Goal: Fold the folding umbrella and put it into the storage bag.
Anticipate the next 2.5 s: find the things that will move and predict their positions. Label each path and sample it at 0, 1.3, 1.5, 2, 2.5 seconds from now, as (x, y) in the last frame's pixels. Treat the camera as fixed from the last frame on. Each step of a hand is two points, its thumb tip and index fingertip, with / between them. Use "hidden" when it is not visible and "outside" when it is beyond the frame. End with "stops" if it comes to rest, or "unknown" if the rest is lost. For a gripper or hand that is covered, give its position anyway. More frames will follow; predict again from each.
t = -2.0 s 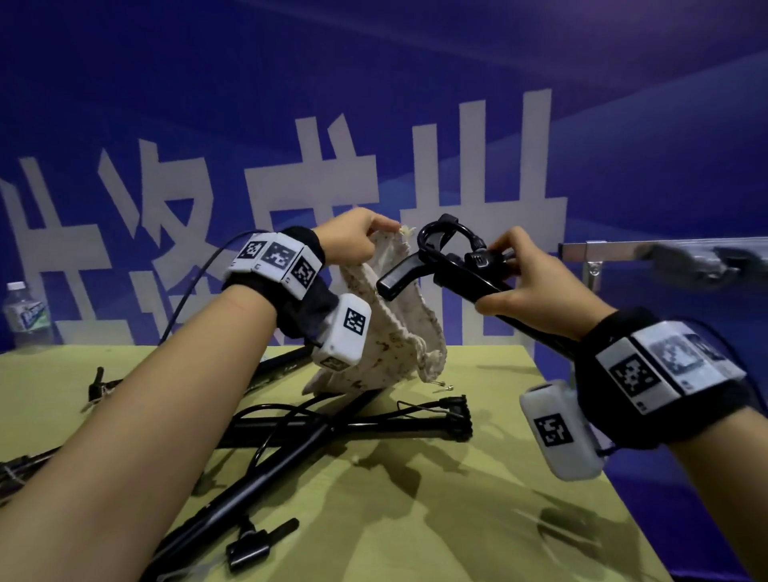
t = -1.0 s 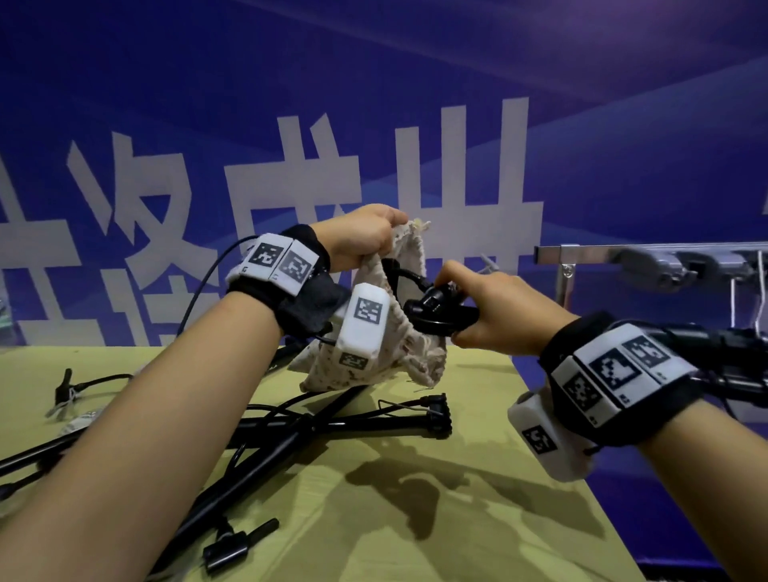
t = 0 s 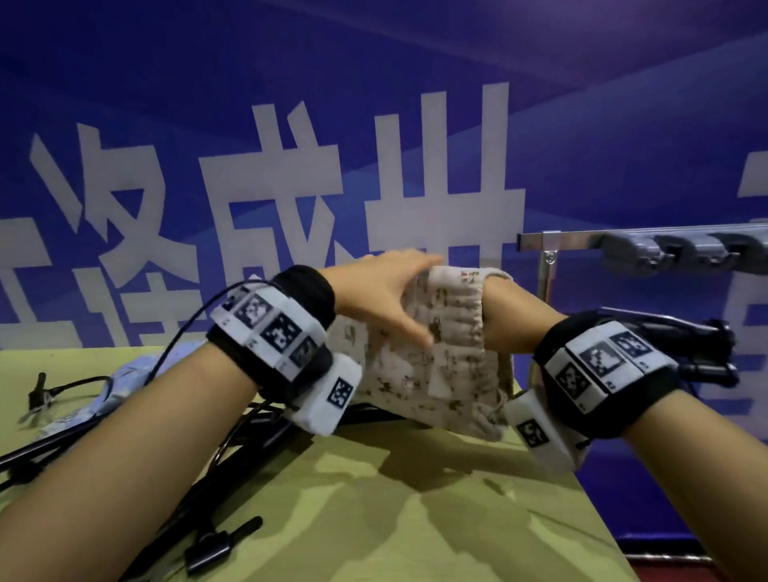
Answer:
black hand pump: (624, 322) (500, 213) (582, 130) outside (713, 310)
cream patterned drawstring bag: (414, 358) (434, 284) (494, 260) (755, 346) (758, 483)
left hand: (435, 343)/(451, 267) (454, 236)/(426, 206) (538, 193)/(495, 184) outside/(736, 232) (746, 397)/(729, 382)
right hand: (439, 327)/(427, 305) (634, 239)/(640, 216) (737, 220)/(748, 198) outside outside

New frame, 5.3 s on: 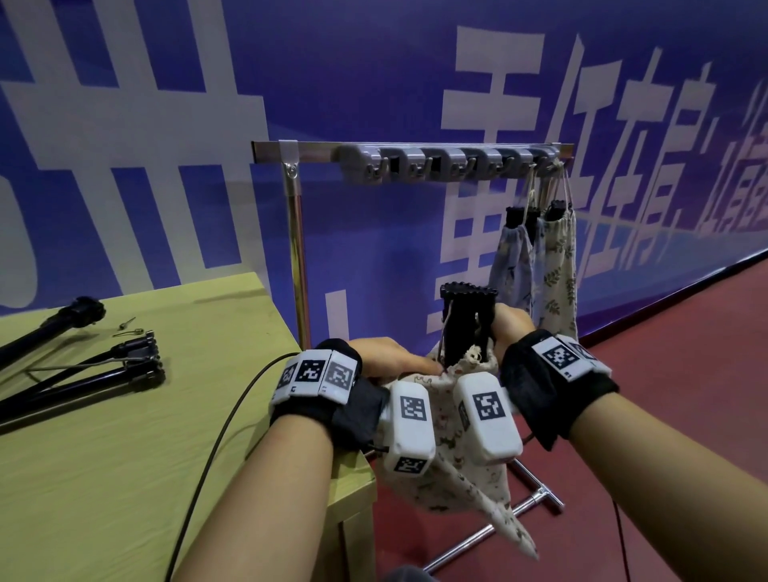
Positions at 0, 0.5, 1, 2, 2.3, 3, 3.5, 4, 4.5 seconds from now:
black hand pump: (466, 336) (483, 345) (493, 354) hidden hidden (467, 377) (462, 376) (483, 331) (495, 340)
cream patterned drawstring bag: (450, 438) (439, 409) (430, 399) (432, 380) (437, 381) (398, 345) (397, 348) (419, 362) (458, 449)
left hand: (442, 368)/(419, 388) (389, 314)/(407, 328) (386, 293)/(388, 296) (396, 283)/(398, 303) (384, 274)/(394, 290) (340, 272)/(347, 272) (333, 272)/(339, 269) (357, 269)/(367, 276) (424, 327)/(414, 350)

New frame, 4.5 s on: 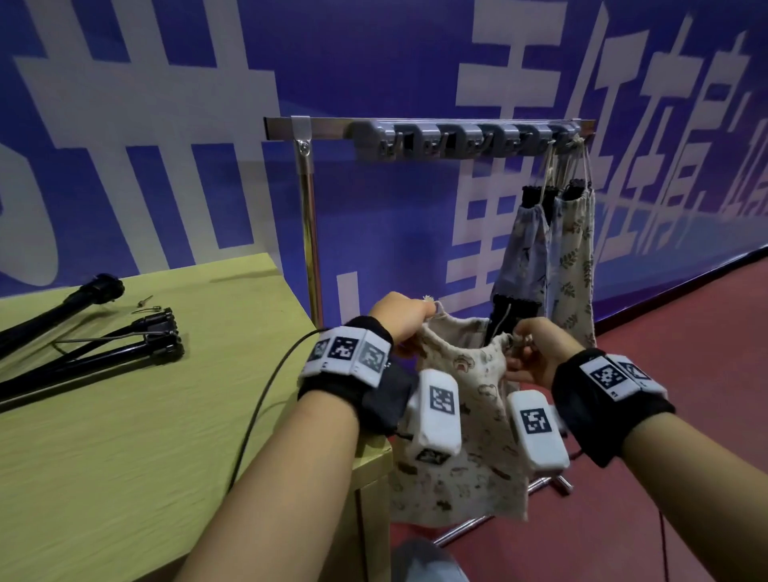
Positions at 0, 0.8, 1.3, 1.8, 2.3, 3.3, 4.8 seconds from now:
black hand pump: (510, 319) (500, 338) (510, 332) (453, 313) (454, 322) (469, 333) (465, 328)
cream patterned drawstring bag: (470, 426) (467, 428) (467, 403) (467, 416) (454, 404) (465, 416) (461, 419)
left hand: (439, 306)/(428, 328) (400, 308)/(406, 315) (410, 291)/(424, 307) (414, 298)/(418, 301) (405, 293)/(411, 294) (408, 303)/(412, 306) (436, 304)/(440, 296)
right hand: (511, 336)/(514, 336) (532, 337)/(530, 341) (547, 325)/(543, 321) (517, 292)/(500, 288) (519, 303)/(505, 262) (500, 309)/(500, 320) (497, 297)/(491, 290)

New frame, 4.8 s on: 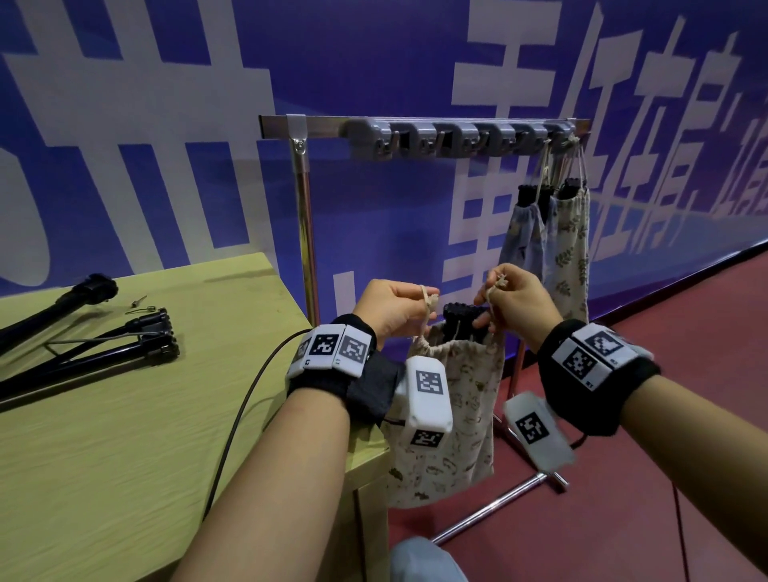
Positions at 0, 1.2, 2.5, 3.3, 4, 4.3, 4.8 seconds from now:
black hand pump: (462, 326) (467, 346) (452, 342) (438, 354) (416, 352) stops
cream patterned drawstring bag: (458, 418) (461, 448) (455, 414) (458, 442) (425, 463) (430, 455) (423, 466)
left hand: (433, 303)/(438, 295) (435, 309)/(452, 308) (436, 287)/(444, 296) (430, 320)/(443, 318) (421, 303)/(421, 311) (426, 300)/(426, 306) (423, 292)/(425, 298)
right hand: (494, 296)/(488, 289) (489, 297)/(484, 308) (481, 272)/(472, 316) (441, 295)/(451, 325) (444, 339)/(419, 331) (425, 336)/(408, 327) (421, 332)/(412, 330)

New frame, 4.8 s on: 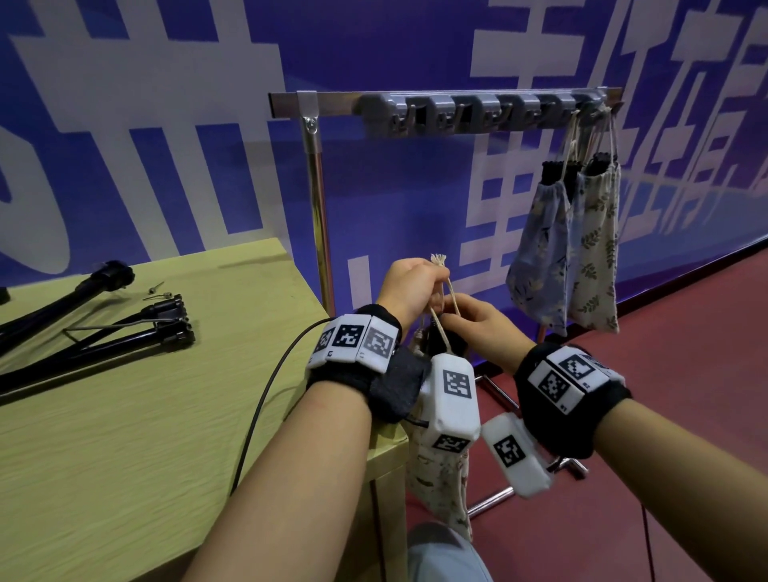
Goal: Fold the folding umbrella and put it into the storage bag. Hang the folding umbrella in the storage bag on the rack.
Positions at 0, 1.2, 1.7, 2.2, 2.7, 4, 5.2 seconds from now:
black hand pump: (438, 340) (571, 129) (553, 147) (539, 160) (539, 160) hidden hidden
cream patterned drawstring bag: (440, 454) (547, 245) (544, 248) (523, 248) (523, 248) hidden hidden
black hand pump with white logo: (26, 324) (26, 324) (26, 324) (26, 324) (26, 324) (26, 324) outside
left hand: (441, 276)/(443, 282) (542, 84)/(540, 95) (532, 97)/(528, 104) (515, 102)/(516, 100) (485, 103)/(488, 97) (12, 303)/(33, 305) (72, 304)/(95, 264)
right hand: (438, 318)/(429, 315) (561, 112)/(553, 118) (540, 133)/(536, 139) (541, 160)/(539, 157) (536, 176)/(534, 173) (179, 294)/(165, 299) (142, 251)/(127, 262)

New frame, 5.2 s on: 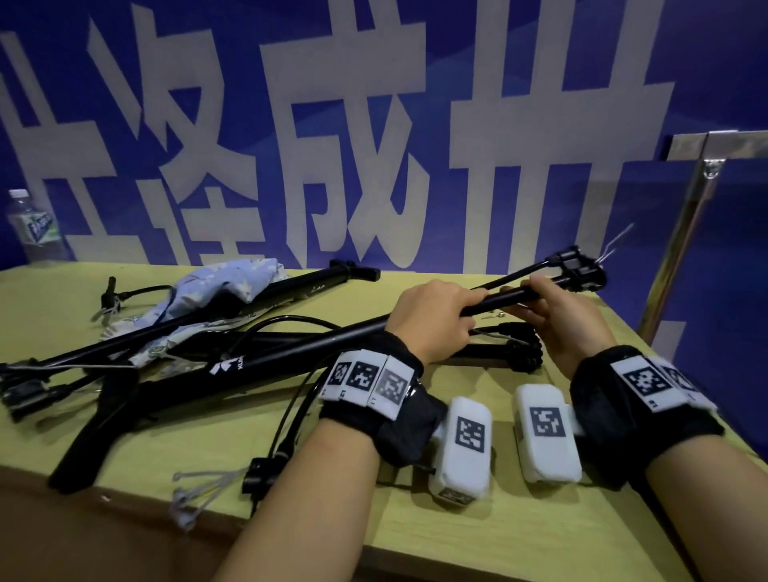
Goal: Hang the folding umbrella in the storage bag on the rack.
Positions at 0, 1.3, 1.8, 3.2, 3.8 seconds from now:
black hand pump with white logo: (330, 346) (372, 185) (488, 198) (456, 295) (438, 308)
left hand: (474, 306)/(490, 278) (302, 161)/(335, 168) (352, 135)/(368, 155) (316, 251)/(346, 258) (332, 271)/(330, 267)
right hand: (528, 275)/(516, 282) (652, 197)/(653, 188) (730, 233)/(733, 231) (746, 292)/(710, 293) (710, 305)/(690, 307)

